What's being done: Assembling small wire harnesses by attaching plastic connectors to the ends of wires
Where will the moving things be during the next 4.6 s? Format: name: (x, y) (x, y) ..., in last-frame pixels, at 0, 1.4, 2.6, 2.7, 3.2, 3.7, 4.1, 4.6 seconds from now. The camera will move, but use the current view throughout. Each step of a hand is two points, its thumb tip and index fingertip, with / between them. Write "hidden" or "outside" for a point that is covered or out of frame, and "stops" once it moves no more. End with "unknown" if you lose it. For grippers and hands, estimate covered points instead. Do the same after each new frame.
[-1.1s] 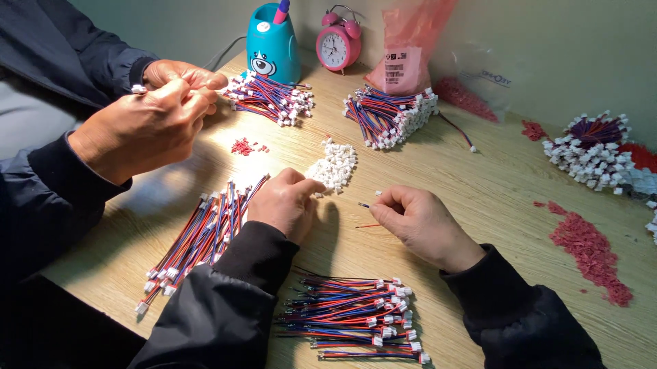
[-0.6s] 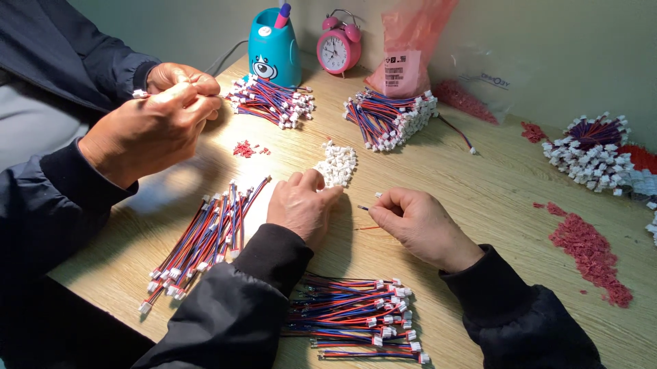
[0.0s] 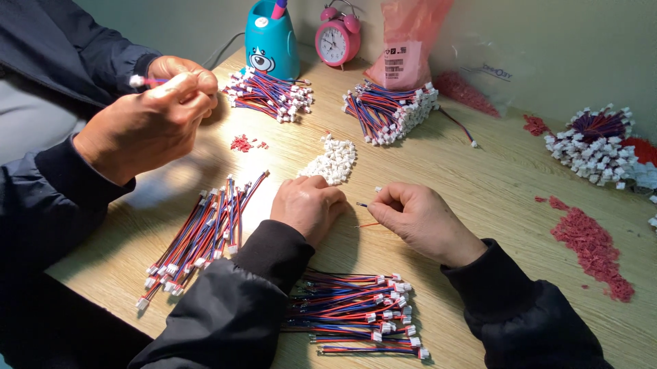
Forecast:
left hand: (345, 206)/(339, 202) (353, 207)/(351, 186) (352, 206)/(347, 179) (351, 202)/(347, 178) (351, 202)/(348, 179) (350, 204)/(349, 179) (352, 204)/(348, 180) (349, 205)/(344, 178)
right hand: (373, 211)/(371, 213) (373, 210)/(373, 214) (366, 206)/(362, 210) (360, 209)/(357, 209) (368, 205)/(372, 208) (371, 206)/(376, 211) (367, 206)/(374, 211) (366, 209)/(367, 212)

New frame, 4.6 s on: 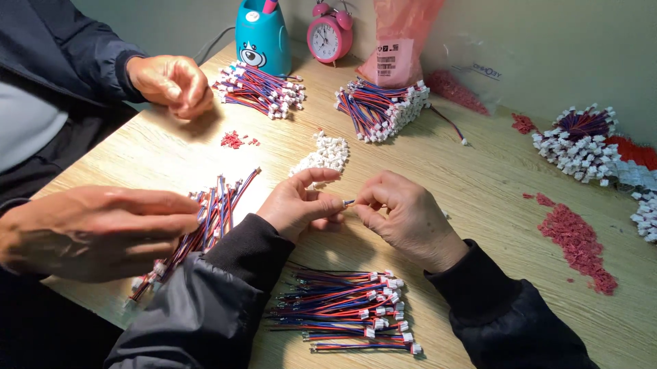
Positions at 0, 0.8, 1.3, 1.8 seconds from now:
red, blue and black wire harness: (356, 203) (396, 201) (418, 211) hidden
small white plastic connector: (343, 203) (379, 197) (383, 196) hidden
red, blue and black wire harness: hidden hidden (348, 263) (367, 223)
left hand: (341, 204)/(335, 177) (346, 200)/(341, 176) (349, 199)/(348, 180) (363, 227)/(365, 226)
right hand: (358, 208)/(359, 211) (388, 206)/(396, 198) (363, 264)/(374, 265) (375, 226)/(367, 219)

